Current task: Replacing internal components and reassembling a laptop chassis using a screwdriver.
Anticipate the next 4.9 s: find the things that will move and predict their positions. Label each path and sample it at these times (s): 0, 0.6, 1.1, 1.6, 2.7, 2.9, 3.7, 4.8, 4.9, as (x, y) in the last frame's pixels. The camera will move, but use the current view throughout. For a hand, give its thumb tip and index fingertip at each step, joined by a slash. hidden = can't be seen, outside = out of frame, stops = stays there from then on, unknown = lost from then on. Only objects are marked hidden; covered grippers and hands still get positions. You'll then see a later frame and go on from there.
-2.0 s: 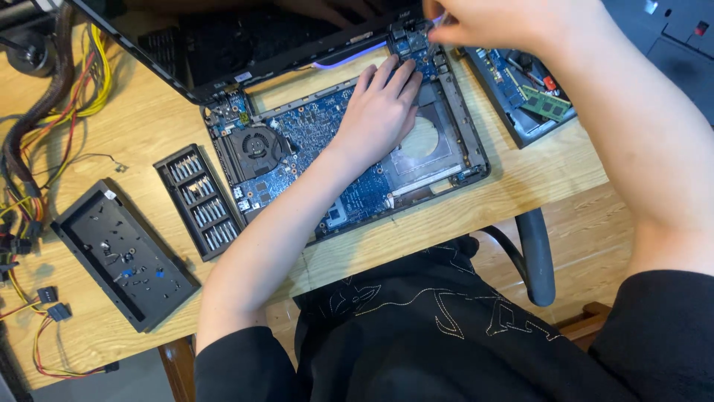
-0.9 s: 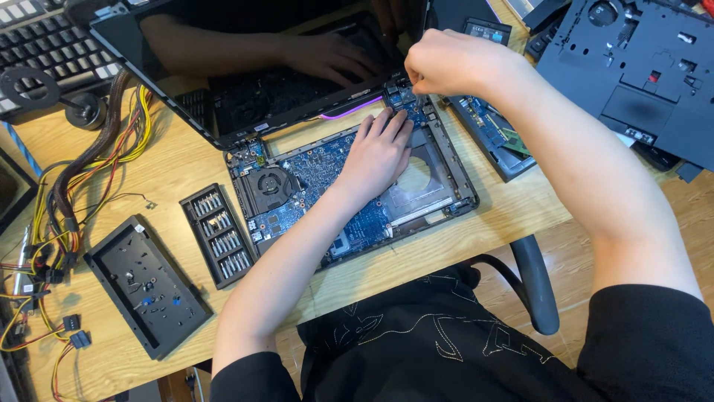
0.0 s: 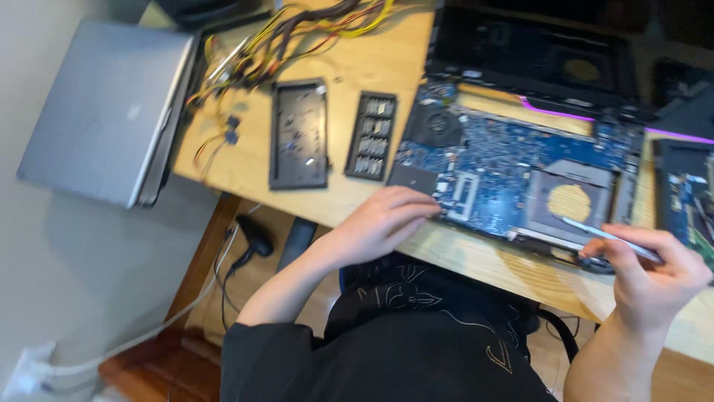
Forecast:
silver precision screwdriver: (611, 240) (592, 223) (595, 232) (586, 238) (559, 245) (562, 251) (556, 242) (568, 251) (569, 252)
tiny screw: hidden hidden hidden hidden (466, 171) (495, 198) (504, 210) (514, 221) (516, 220)
left hand: (422, 228)/(437, 210) (280, 128)/(279, 123) (288, 106)/(286, 103) (296, 96)/(290, 95) (454, 172)/(462, 174) (483, 198)/(492, 198) (496, 209)/(500, 206) (506, 221)/(511, 214) (506, 222)/(512, 215)
right hand: (603, 241)/(603, 235) (607, 239)/(599, 240) (612, 243)/(600, 244) (594, 244)/(592, 242) (565, 242)/(573, 238) (564, 247)/(579, 242) (566, 251)/(586, 244) (575, 260)/(584, 249) (579, 259)/(585, 248)

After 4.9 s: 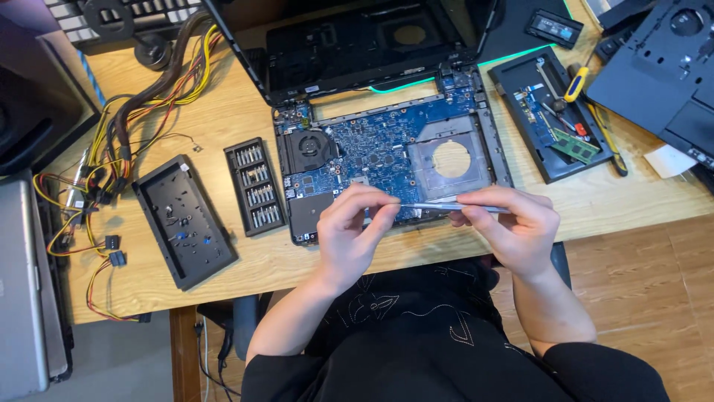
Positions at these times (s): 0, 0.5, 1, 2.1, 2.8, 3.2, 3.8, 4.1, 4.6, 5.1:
silver precision screwdriver: (455, 207) (445, 206) (444, 207) (438, 206) (484, 172) (519, 78) (491, 79) (489, 75) stops
tiny screw: (399, 204) (396, 200) (392, 195) (393, 195) (434, 161) (476, 98) (461, 102) hidden hidden hidden
left hand: (394, 210)/(393, 202) (390, 206)/(390, 199) (385, 199)/(391, 195) (387, 203)/(390, 191) (388, 171)/(397, 158) (443, 131)/(449, 105) (444, 123)/(451, 101) stops
right hand: (465, 209)/(465, 197) (453, 213)/(462, 202) (451, 210)/(459, 195) (447, 212)/(458, 202) (495, 176)/(504, 166) (513, 85)/(518, 68) (488, 81)/(494, 75) (482, 80)/(490, 73) stops

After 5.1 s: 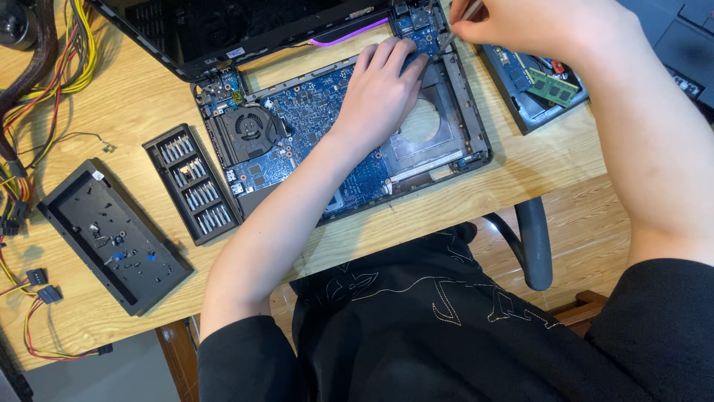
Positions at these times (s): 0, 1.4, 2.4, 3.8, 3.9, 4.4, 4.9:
silver precision screwdriver: (466, 18) (453, 18) hidden hidden hidden hidden (450, 14)
right hand: (454, 28)/(461, 19) (447, 31)/(464, 12) (440, 29)/(468, 8) (444, 28)/(455, 12) (441, 27)/(459, 11) (439, 27)/(476, 5) (443, 29)/outside

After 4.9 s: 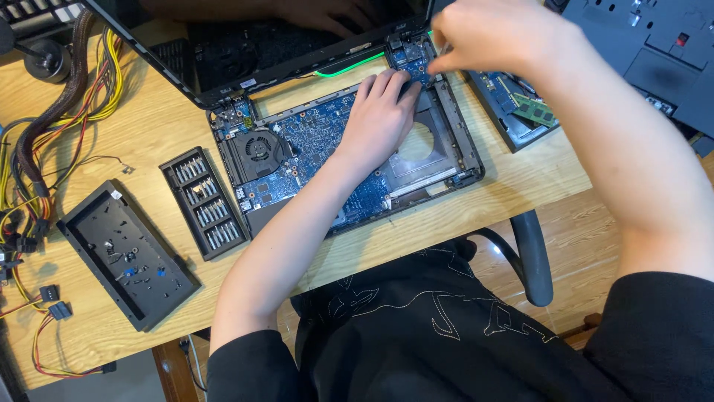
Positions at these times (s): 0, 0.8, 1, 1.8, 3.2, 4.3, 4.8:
silver precision screwdriver: (441, 54) (440, 57) (442, 58) (503, 149) (380, 227) (155, 230) (202, 211)
left hand: (409, 109)/(415, 82) (408, 109)/(415, 82) (410, 110)/(417, 81) (403, 180)/(401, 146) (390, 233)/(383, 220) (224, 222)/(198, 210) (339, 201)/(329, 177)
right hand: (435, 66)/(448, 39) (437, 72)/(438, 56) (439, 72)/(440, 55) (502, 162)/(508, 149) (399, 231)/(397, 214) (440, 287)/(434, 284) unknown

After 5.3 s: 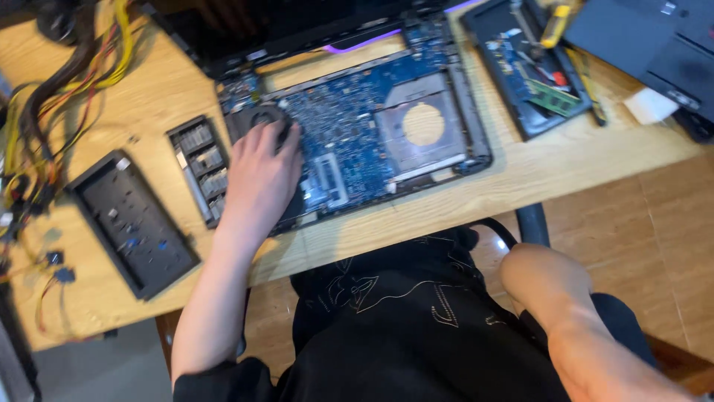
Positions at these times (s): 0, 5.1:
black laptop palmrest cover: (653, 47) (359, 91)
left hand: (299, 156)/(294, 125) (263, 184)/(255, 160)

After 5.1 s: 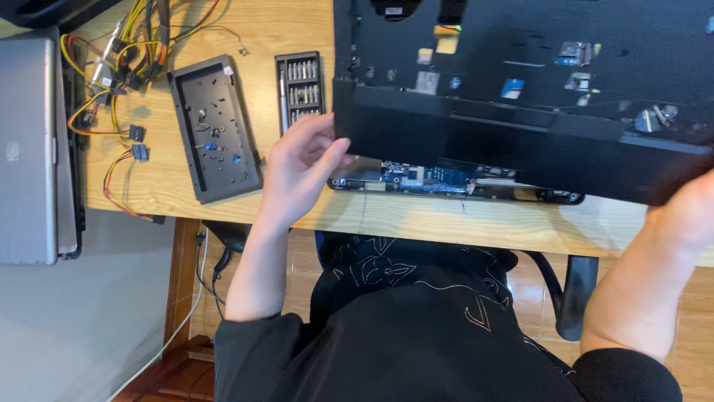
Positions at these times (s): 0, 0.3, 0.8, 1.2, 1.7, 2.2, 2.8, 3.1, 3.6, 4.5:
black laptop palmrest cover: (524, 89) (489, 71) (466, 122) (462, 193) (452, 131) (445, 119) (450, 122) (447, 120) (456, 121) (446, 119)
left hand: (343, 146)/(345, 120) (317, 150)/(316, 132) (296, 145)/(290, 129) (313, 172)/(307, 151) (299, 151)/(287, 126) (338, 124)/(315, 88) (363, 136)/(339, 101) (369, 136)/(347, 100) (428, 218)/(440, 185) (353, 201)/(373, 181)

